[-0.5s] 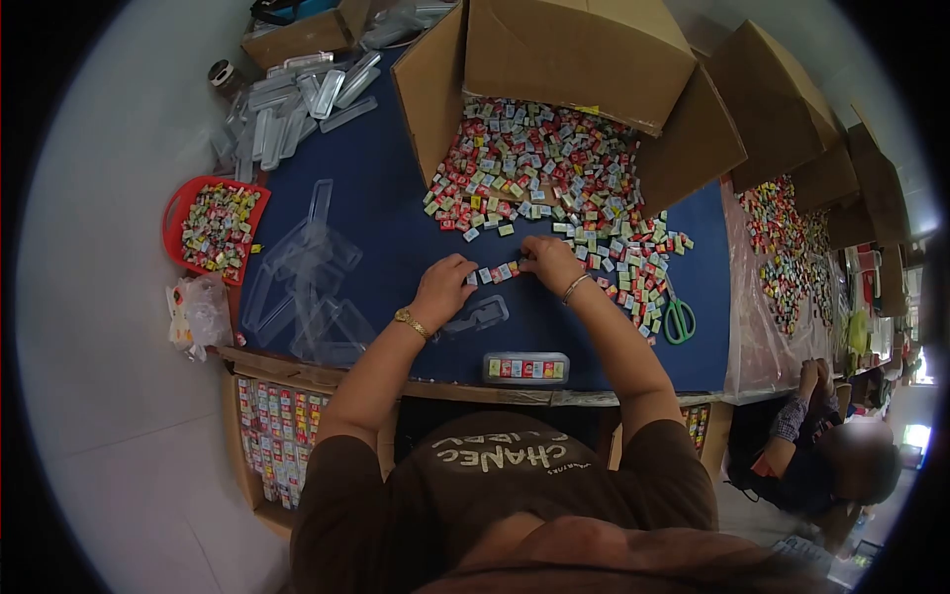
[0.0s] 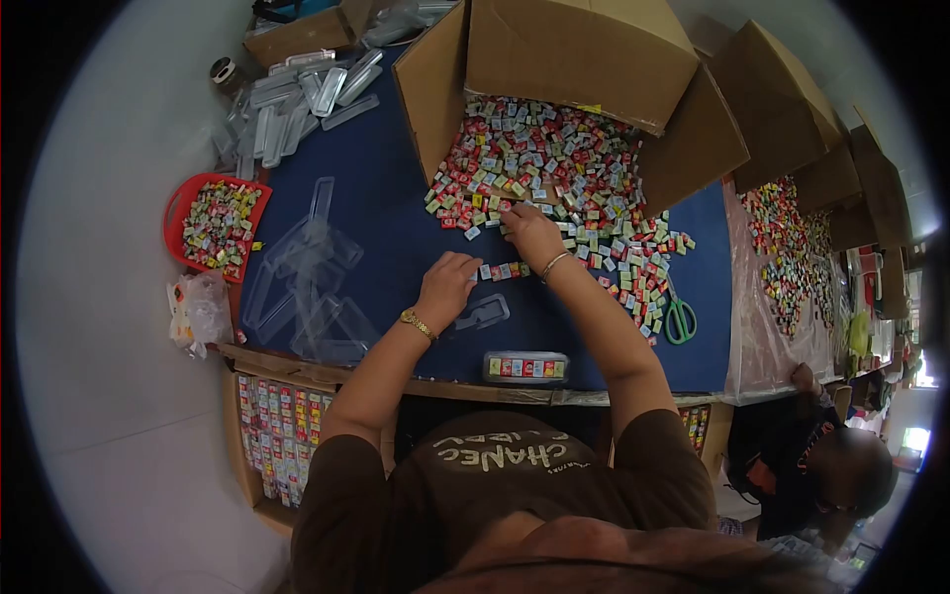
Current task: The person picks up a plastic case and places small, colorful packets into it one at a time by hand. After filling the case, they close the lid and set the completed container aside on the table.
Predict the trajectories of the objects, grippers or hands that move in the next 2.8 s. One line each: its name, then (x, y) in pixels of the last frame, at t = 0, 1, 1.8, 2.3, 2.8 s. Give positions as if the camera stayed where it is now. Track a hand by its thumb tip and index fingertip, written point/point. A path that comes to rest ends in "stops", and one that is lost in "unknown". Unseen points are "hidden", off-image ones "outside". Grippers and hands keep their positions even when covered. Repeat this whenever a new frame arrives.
row of colorful packets: (500, 272) (490, 273) (470, 313) (468, 315) (459, 310)
small green packet: (505, 229) (469, 273) hidden hidden hidden
left hand: (473, 282)/(477, 263) (458, 289)/(461, 261) (458, 326)/(462, 306) (450, 330)/(453, 320) (440, 328)/(437, 298)
right hand: (509, 233)/(510, 223) (515, 272)/(511, 253) (493, 311)/(483, 298) (490, 311)/(491, 307) (495, 315)/(484, 299)

